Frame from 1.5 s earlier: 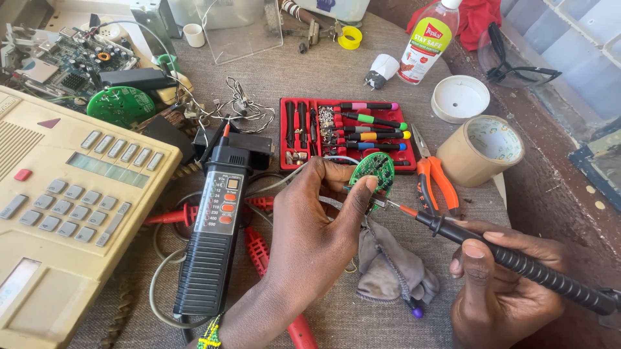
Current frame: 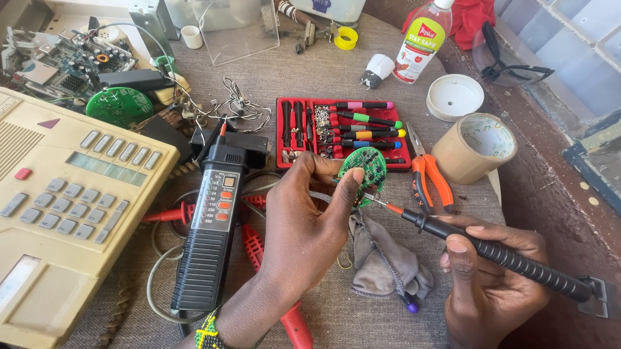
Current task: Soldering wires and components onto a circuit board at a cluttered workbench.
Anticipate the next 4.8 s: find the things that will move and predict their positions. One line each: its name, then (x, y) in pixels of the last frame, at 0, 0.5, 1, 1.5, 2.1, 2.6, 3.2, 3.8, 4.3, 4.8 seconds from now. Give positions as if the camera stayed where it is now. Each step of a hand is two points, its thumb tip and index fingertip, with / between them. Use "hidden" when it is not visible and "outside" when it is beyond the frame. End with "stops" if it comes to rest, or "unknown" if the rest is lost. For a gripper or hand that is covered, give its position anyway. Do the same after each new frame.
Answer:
round green circuit board: (364, 174) (363, 176) (365, 175) (363, 175) (373, 177) (373, 186) (377, 183) (397, 180) (435, 192) (428, 194)
black pen probe with orange tip: (487, 250) (488, 248) (481, 253) (485, 245) (502, 242) (495, 245) (489, 241) (518, 235) (518, 243) (513, 243)
left hand: (358, 175)/(348, 180) (357, 175)/(347, 182) (358, 173)/(344, 181) (356, 172)/(347, 178) (352, 166)/(352, 171) (346, 166)/(353, 171) (359, 170)/(355, 173) (384, 188)/(383, 173) (432, 210)/(432, 222) (437, 219)/(441, 223)
right hand: (458, 236)/(479, 236) (459, 232)/(481, 234) (445, 238)/(464, 236) (458, 233)/(477, 230) (486, 232)/(495, 232) (481, 237)/(493, 236) (471, 234)/(484, 232) (524, 237)/(525, 230) (522, 243)/(520, 239) (491, 232)/(504, 232)

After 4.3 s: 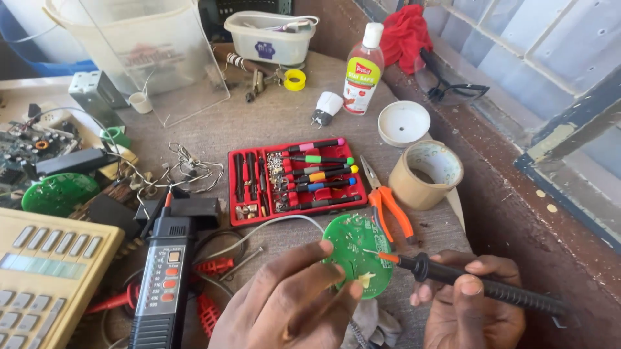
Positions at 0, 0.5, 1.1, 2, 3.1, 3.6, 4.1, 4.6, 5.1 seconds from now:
round green circuit board: (358, 256) (354, 257) (317, 255) (309, 248) (327, 274) (331, 280) (330, 282) (336, 283) (338, 286)
black pen probe with orange tip: (466, 281) (460, 283) (462, 279) (455, 292) (448, 292) (450, 297) (448, 308) (466, 309) (461, 301)
left hand: (357, 275)/(357, 291) (367, 282)/(367, 289) (285, 235)/(298, 221) (289, 232)/(295, 213) (301, 241)/(324, 238) (306, 246)/(331, 243) (308, 249)/(330, 245) (320, 251)/(334, 246) (324, 251)/(342, 248)
right hand: (467, 283)/(469, 275) (436, 275)/(451, 271) (462, 282)/(463, 268) (448, 302)/(460, 283) (426, 291)/(436, 281) (426, 295)/(436, 287) (427, 310)/(439, 296) (448, 323)/(464, 299) (429, 293)/(441, 292)

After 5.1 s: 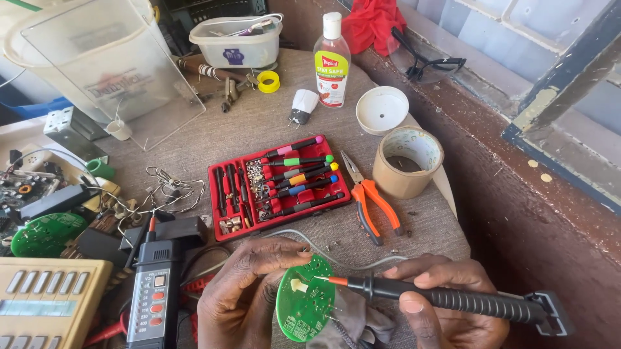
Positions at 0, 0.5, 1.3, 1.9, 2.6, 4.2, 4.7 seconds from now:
round green circuit board: (306, 298) (303, 301) (305, 303) (295, 295) (217, 245) outside outside
black pen probe with orange tip: (439, 296) (435, 303) (431, 300) (435, 291) (438, 264) (411, 267) (415, 272)
left hand: (287, 265)/(308, 258) (281, 270)/(313, 260) (288, 272)/(319, 260) (278, 261)/(305, 250) (129, 272)/(150, 252) (227, 282)/(218, 246) (303, 107)/(284, 91)
right hand: (407, 291)/(419, 288) (402, 300)/(413, 298) (401, 300)/(416, 288) (403, 289)/(418, 280) (429, 258)/(426, 257) (427, 263)/(410, 253) unknown

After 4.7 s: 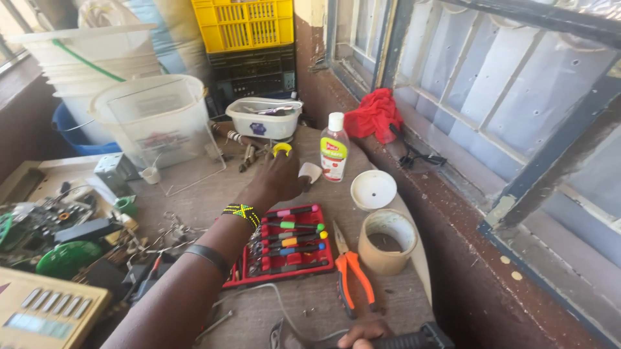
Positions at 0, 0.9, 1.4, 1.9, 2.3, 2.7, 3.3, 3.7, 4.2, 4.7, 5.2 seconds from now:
black pen probe with orange tip: (384, 348) outside outside outside outside outside outside outside outside outside outside
white USB plug adapter: (309, 175) (269, 295) (266, 348) outside outside outside outside outside (266, 348) hidden hidden
left hand: (307, 178)/(294, 163) (235, 305)/(280, 281) outside/(271, 332) outside/(278, 323) outside/(278, 323) outside/(267, 334) outside/(137, 334) outside/(138, 332) outside/(285, 324) outside/(300, 331) outside/(294, 323)

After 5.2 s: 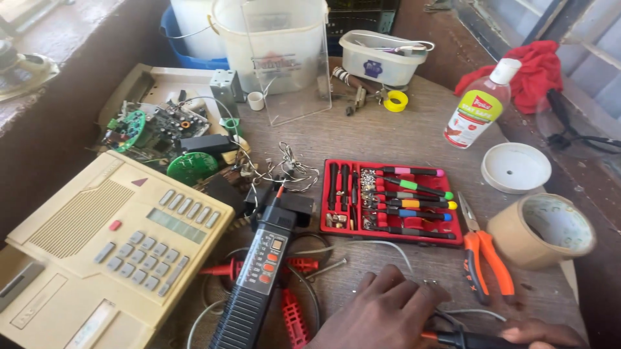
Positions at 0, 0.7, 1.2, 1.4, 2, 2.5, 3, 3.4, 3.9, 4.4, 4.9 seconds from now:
black pen probe with orange tip: (495, 342) outside outside outside outside outside outside outside outside outside outside
white USB plug adapter: hidden (416, 333) (419, 337) (415, 338) outside hidden hidden hidden hidden (366, 274) (371, 280)
left hand: (438, 331)/(439, 295) (437, 345)/(444, 307) outside/(454, 324) outside/(447, 319) outside/(451, 319) (451, 345)/(447, 317) (434, 336)/(446, 315) (442, 335)/(459, 306) (453, 340)/(460, 329) (399, 243)/(399, 258) (396, 235)/(399, 265)
right hand: (525, 340)/(502, 327) outside outside outside outside outside/(546, 345) outside/(546, 344) outside/(547, 343) outside outside outside

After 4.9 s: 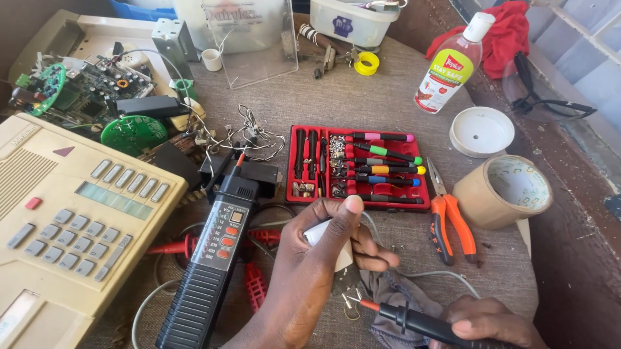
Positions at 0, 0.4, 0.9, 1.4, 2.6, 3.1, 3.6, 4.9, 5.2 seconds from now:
black pen probe with orange tip: (451, 333) (447, 331) (456, 325) (461, 325) (464, 318) (464, 314) (464, 320) (470, 329) (467, 326)
white USB plug adapter: (332, 248) (331, 245) (343, 242) (338, 238) (335, 238) (339, 239) stops
left hand: (356, 199)/(360, 230) (361, 202)/(357, 234) (334, 196)/(338, 212) (318, 190)/(344, 205) (334, 196)/(336, 210) stops
right hand: outside/(461, 324) outside/(460, 322) (438, 330)/(476, 326) outside/(491, 328) (474, 337)/(476, 314) (490, 338)/(479, 316) (484, 337)/(487, 328) outside/(506, 333) outside/(497, 325)

